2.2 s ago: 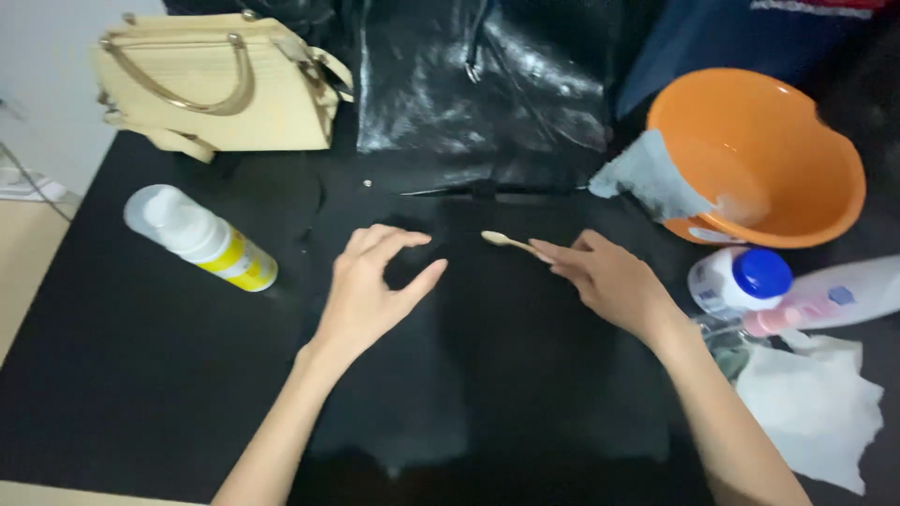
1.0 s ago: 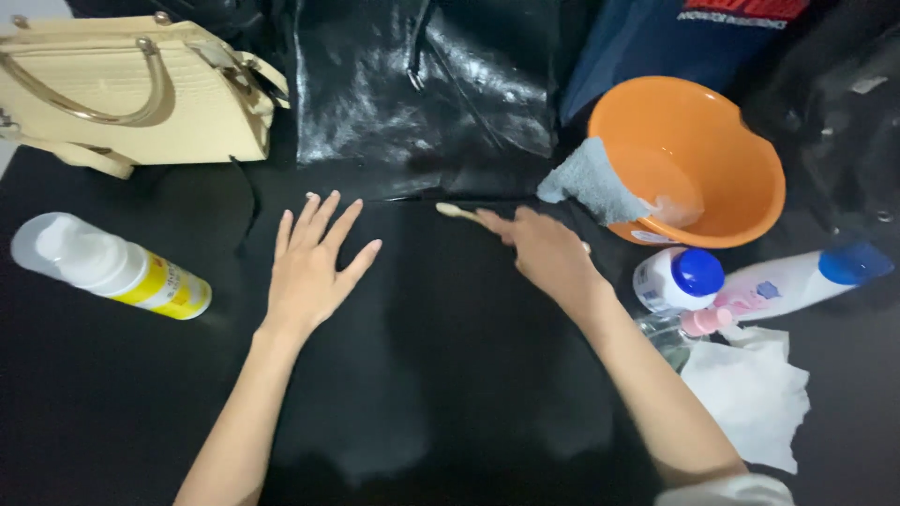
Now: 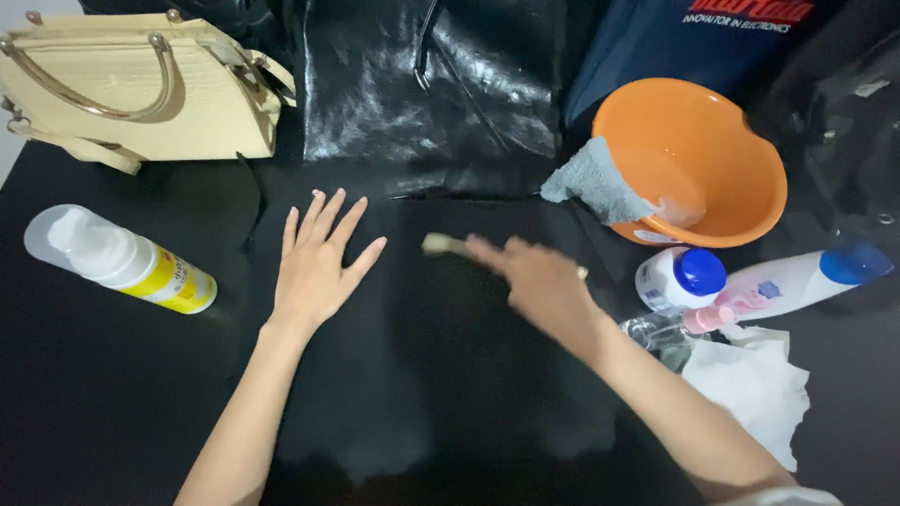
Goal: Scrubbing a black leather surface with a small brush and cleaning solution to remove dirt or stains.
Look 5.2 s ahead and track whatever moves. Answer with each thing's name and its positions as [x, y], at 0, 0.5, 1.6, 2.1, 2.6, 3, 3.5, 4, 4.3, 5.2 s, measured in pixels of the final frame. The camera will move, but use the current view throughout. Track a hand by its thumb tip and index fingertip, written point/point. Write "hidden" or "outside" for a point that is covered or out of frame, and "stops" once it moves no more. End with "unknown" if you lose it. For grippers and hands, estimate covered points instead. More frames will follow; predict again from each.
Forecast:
white toothbrush with cream head: [492, 256] [503, 241] [518, 243] [497, 243] [509, 237] [487, 257] [502, 233] [495, 303] [492, 338] [493, 270]
left hand: [384, 240]/[365, 203] [390, 251]/[392, 219] [389, 251]/[390, 217] [389, 249]/[389, 217] [387, 247]/[389, 217] [365, 235]/[366, 206] stops
right hand: [517, 288]/[466, 251] [519, 266]/[483, 238] [542, 266]/[505, 247] [519, 263]/[486, 233] [526, 276]/[495, 233] [499, 279]/[478, 264] [513, 257]/[489, 239] [524, 320]/[483, 301] [536, 353]/[464, 328] [504, 294]/[463, 263]

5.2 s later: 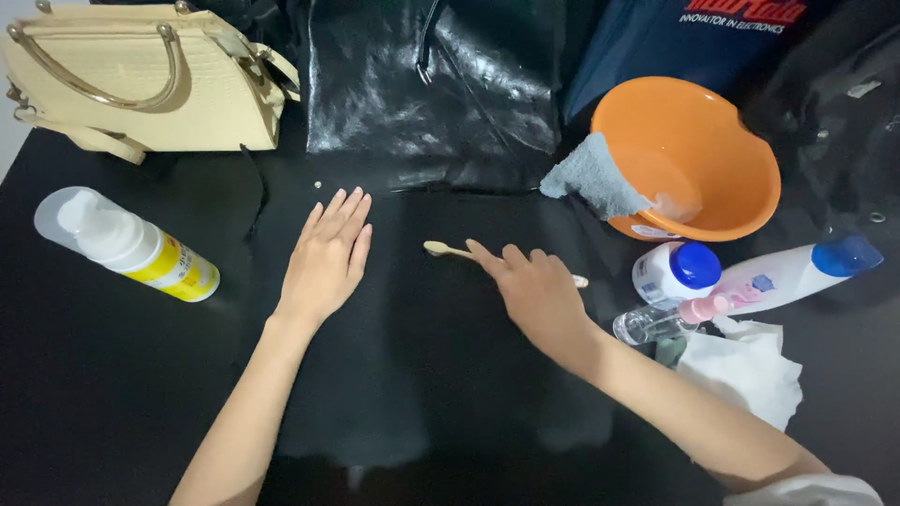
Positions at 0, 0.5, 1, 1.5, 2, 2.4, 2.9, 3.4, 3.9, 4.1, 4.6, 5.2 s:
white toothbrush with cream head: [495, 263] [473, 344] [522, 320] [488, 392] [482, 357] [483, 334] [448, 433] [509, 388] [507, 224] [506, 213] [506, 226] [500, 246]
left hand: [369, 232]/[370, 198] [369, 231]/[370, 200] [370, 233]/[372, 201] [368, 232]/[370, 199] [370, 232]/[371, 201] [368, 231]/[370, 199] [369, 231]/[369, 200] [371, 234]/[371, 201] [388, 243]/[386, 211] stops
right hand: [505, 286]/[465, 256] [517, 360]/[449, 333] [562, 331]/[495, 307] [530, 392]/[459, 380] [527, 367]/[454, 348] [517, 368]/[443, 345] [483, 436]/[419, 423] [548, 388]/[482, 362] [500, 229]/[485, 217] [502, 222]/[484, 206] [502, 234]/[484, 223] [497, 258]/[465, 244]

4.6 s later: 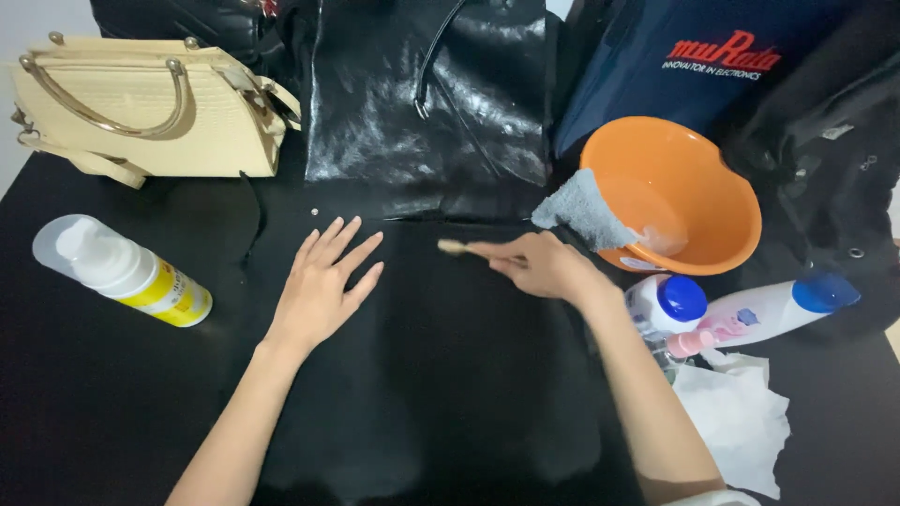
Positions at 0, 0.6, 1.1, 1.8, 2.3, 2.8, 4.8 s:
white toothbrush with cream head: [499, 254] [493, 274] [495, 276] [502, 269] [498, 271] [503, 239] [516, 261]
left hand: [382, 266]/[382, 237] [381, 266]/[383, 236] [381, 266]/[383, 236] [382, 265]/[383, 237] [380, 264]/[383, 237] [411, 252]/[406, 227] unknown
right hand: [495, 262]/[478, 250] [490, 285]/[459, 271] [492, 281]/[474, 272] [496, 277]/[479, 267] [507, 277]/[472, 267] [476, 234]/[484, 243] [476, 247]/[507, 274]

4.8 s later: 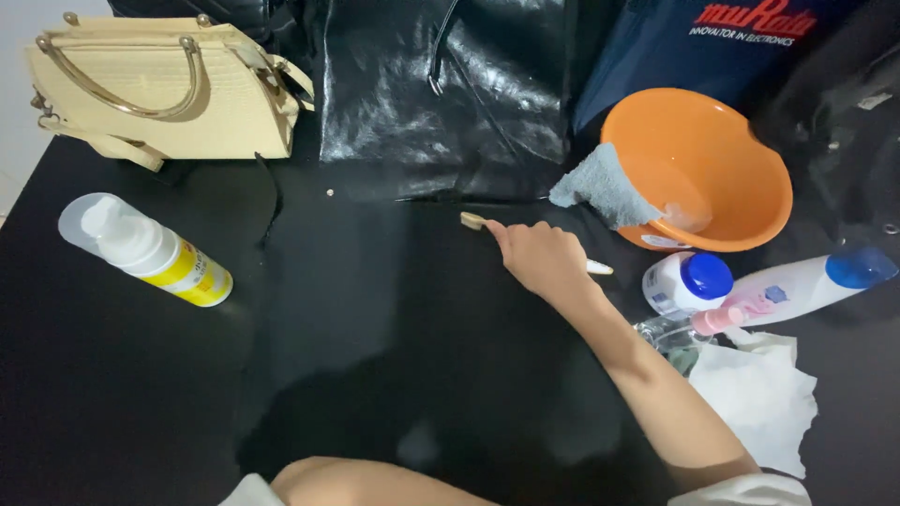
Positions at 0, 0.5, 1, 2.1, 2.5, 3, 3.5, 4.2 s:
white toothbrush with cream head: [532, 243] [533, 242] [534, 237] [521, 230] [524, 236] [534, 233] [531, 230] [543, 258]
right hand: [491, 230]/[523, 257] [491, 228]/[521, 259] [492, 222]/[521, 254] [476, 226]/[507, 244] [476, 234]/[509, 251] [481, 235]/[515, 248] [479, 227]/[515, 249] [492, 264]/[527, 275]

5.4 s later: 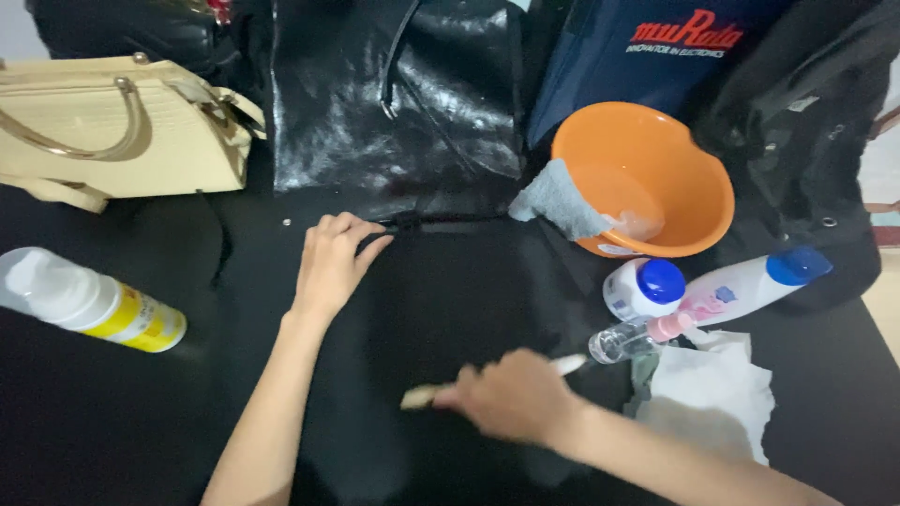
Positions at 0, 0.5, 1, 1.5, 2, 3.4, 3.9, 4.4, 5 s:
white toothbrush with cream head: [489, 382] [498, 343] [509, 365] [490, 416] [506, 363] [484, 378] [496, 279] [489, 245] [504, 244]
right hand: [445, 389]/[488, 383] [466, 349]/[483, 344] [464, 387]/[505, 381] [460, 428]/[467, 425] [463, 389]/[496, 385] [439, 379]/[481, 376] [447, 291]/[480, 290] [432, 250]/[477, 262] [456, 243]/[494, 253]

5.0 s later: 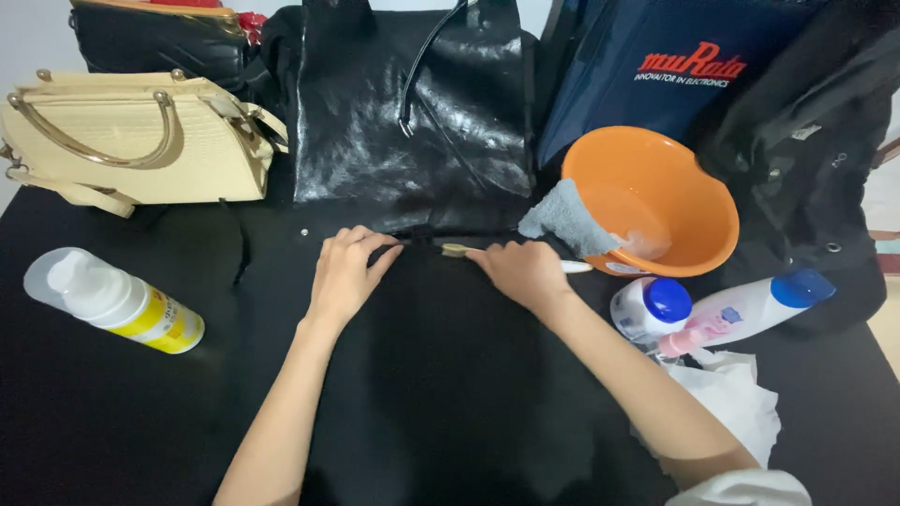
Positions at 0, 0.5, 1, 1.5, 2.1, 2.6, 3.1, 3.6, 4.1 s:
white toothbrush with cream head: [513, 259] [502, 283] [498, 272] [489, 248] [495, 253] [517, 244] [496, 289] [492, 335] [473, 324]
right hand: [467, 257]/[503, 268] [445, 283]/[483, 297] [448, 274]/[485, 285] [439, 251]/[478, 263] [443, 241]/[478, 265] [467, 244]/[497, 248] [450, 289]/[488, 300] [440, 343]/[481, 345] [423, 327]/[464, 332]

